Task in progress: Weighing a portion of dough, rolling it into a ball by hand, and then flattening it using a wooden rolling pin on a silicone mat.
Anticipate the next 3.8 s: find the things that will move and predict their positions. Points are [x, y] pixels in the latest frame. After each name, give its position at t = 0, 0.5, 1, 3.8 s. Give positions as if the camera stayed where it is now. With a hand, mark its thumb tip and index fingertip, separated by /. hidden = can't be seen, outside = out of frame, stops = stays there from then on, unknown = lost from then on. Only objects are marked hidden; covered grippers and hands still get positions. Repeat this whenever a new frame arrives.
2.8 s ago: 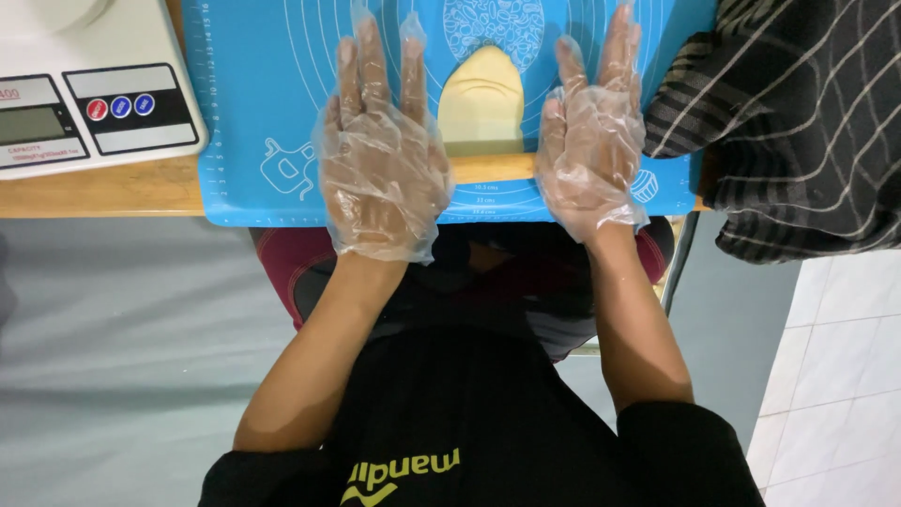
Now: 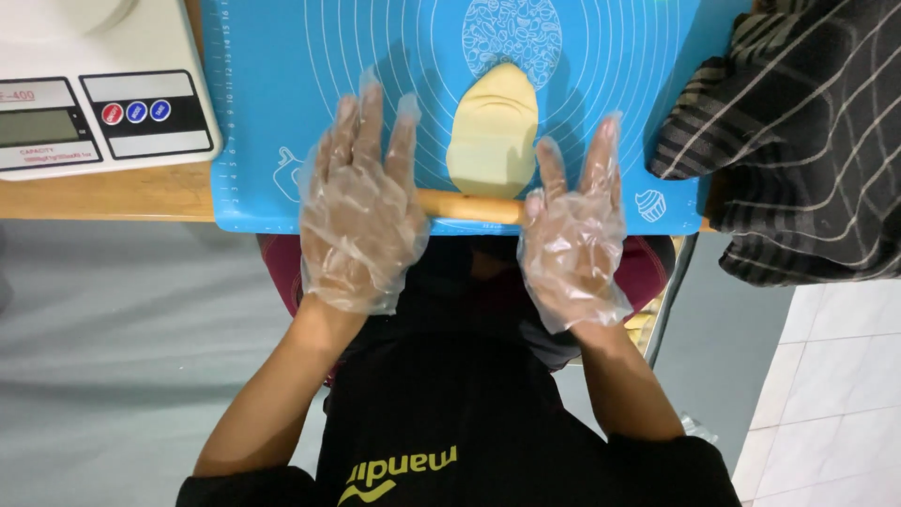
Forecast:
wooden rolling pin: [472, 207] [491, 158] [479, 186] [660, 194]
pale yellow dough piece: [493, 131] [493, 131] [493, 131] [520, 150]
left hand: [416, 177]/[413, 97] [423, 98]/[413, 5] [427, 139]/[406, 50] [530, 102]/[530, 39]
right hand: [622, 121]/[599, 123] [563, 93]/[583, 47] [613, 150]/[642, 75] [686, 245]/[677, 217]

